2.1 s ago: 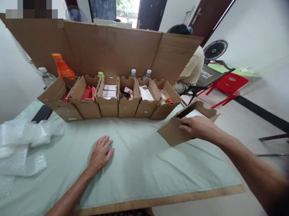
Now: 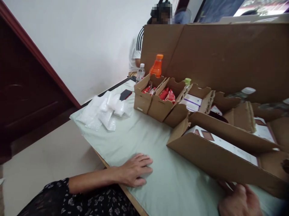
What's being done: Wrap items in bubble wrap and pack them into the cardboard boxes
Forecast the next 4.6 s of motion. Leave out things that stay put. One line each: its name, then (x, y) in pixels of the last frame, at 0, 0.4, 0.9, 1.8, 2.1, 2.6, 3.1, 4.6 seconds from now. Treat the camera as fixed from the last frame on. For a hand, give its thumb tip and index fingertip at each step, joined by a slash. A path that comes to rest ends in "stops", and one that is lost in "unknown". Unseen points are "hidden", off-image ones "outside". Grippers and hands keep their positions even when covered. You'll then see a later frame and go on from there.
bubble wrap sheet: (112, 101) (112, 101) (110, 97) (133, 121) (149, 142) (175, 198) (175, 191) (154, 173)
left hand: (145, 182)/(152, 171) (117, 119)/(118, 112) (111, 103)/(108, 94) (126, 125)/(127, 119) (141, 140)/(138, 134) (139, 153)/(135, 151) (149, 162)/(143, 160) (138, 147)/(135, 150)
right hand: (239, 181)/(234, 179) (228, 177)/(230, 178) (226, 176)/(231, 179) (246, 200)/(246, 200) (159, 186)/(163, 163) outside/(210, 214) (149, 172)/(149, 160) (200, 203)/(194, 199)

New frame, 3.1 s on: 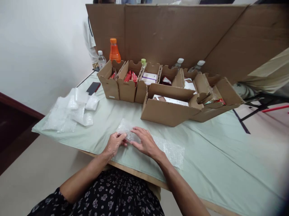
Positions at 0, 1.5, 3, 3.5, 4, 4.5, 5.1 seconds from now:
bubble wrap sheet: (153, 145) (137, 141) (143, 141) stops
left hand: (129, 134)/(126, 135) (117, 126)/(116, 130) (140, 137)/(143, 128) (132, 137)/(132, 127) (133, 138)/(131, 127) (128, 138)/(128, 127) (131, 152)/(134, 142)
right hand: (132, 141)/(130, 132) (168, 144)/(165, 144) (144, 137)/(144, 126) (155, 142)/(159, 132) (157, 142)/(162, 132) (160, 144)/(164, 136) (158, 160)/(156, 153)

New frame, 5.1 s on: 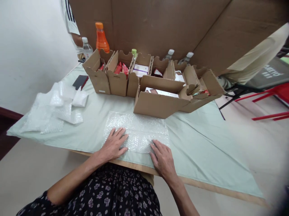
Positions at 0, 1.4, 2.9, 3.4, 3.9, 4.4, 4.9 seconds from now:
bubble wrap sheet: (137, 133) (137, 132) (137, 129) (138, 132) (125, 133) (128, 131) (123, 126)
left hand: (126, 147)/(128, 136) (108, 131)/(109, 132) (110, 126)/(108, 126) (109, 125)/(107, 127) (107, 105)/(108, 102) (110, 103)/(113, 102) (116, 95)/(119, 95)
right hand: (152, 150)/(149, 145) (164, 147)/(162, 147) (163, 134)/(165, 134) (164, 136)/(165, 136) (139, 152)/(140, 138) (142, 148)/(142, 142) (130, 147)/(129, 152)

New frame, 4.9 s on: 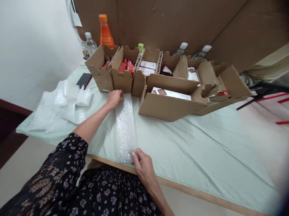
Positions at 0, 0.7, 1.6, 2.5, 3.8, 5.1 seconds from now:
left hand: (120, 95)/(123, 94) (118, 160)/(123, 141) (115, 140)/(117, 134) (119, 150)/(123, 145) (118, 141)/(119, 138) (117, 136)/(118, 133)
right hand: (133, 152)/(131, 157) (132, 149)/(130, 146) (129, 140)/(130, 132) (132, 140)/(133, 131) (129, 149)/(125, 144) (128, 145)/(127, 137)

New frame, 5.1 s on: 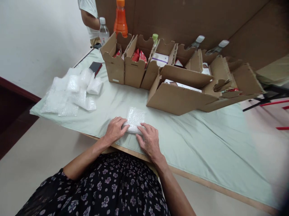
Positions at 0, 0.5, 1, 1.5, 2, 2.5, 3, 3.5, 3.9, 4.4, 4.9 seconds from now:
bubble wrap sheet: (135, 121) (134, 124) (133, 121) (132, 126) (139, 131) (150, 132) (191, 82) (178, 79) (170, 77) (166, 79) (164, 84)
left hand: (127, 124)/(127, 122) (128, 129)/(129, 125) (124, 126)/(122, 118) (133, 132)/(134, 127) (138, 137)/(137, 133) (145, 133)/(145, 132) (145, 121)/(144, 123) stops
right hand: (137, 133)/(136, 126) (138, 133)/(137, 126) (137, 127)/(135, 121) (136, 133)/(135, 129) (141, 132)/(140, 123) (154, 131)/(154, 126) (201, 75)/(199, 78) unknown

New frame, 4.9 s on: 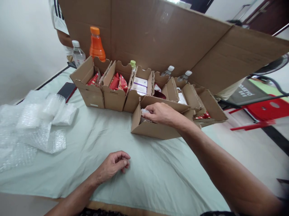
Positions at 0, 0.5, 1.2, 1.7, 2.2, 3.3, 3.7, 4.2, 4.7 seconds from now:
open cardboard box containing a long white carton: (160, 121) (160, 121) (160, 121) (160, 121) (164, 123) (156, 166) (173, 164) (170, 160) (243, 163)
left hand: (131, 161)/(129, 160) (130, 161)/(129, 160) (129, 160)/(129, 160) (129, 166)/(128, 162) (145, 131)/(137, 115) (131, 175)/(124, 149) (144, 175)/(134, 145) (136, 169)/(133, 153) (212, 196)/(202, 159)
right hand: (144, 114)/(148, 119) (143, 116)/(147, 120) (144, 117)/(146, 119) (197, 127)/(191, 122) (170, 135)/(171, 126) (162, 182)/(166, 165) (174, 174)/(176, 158) (205, 167)/(187, 146) outside/(234, 146)

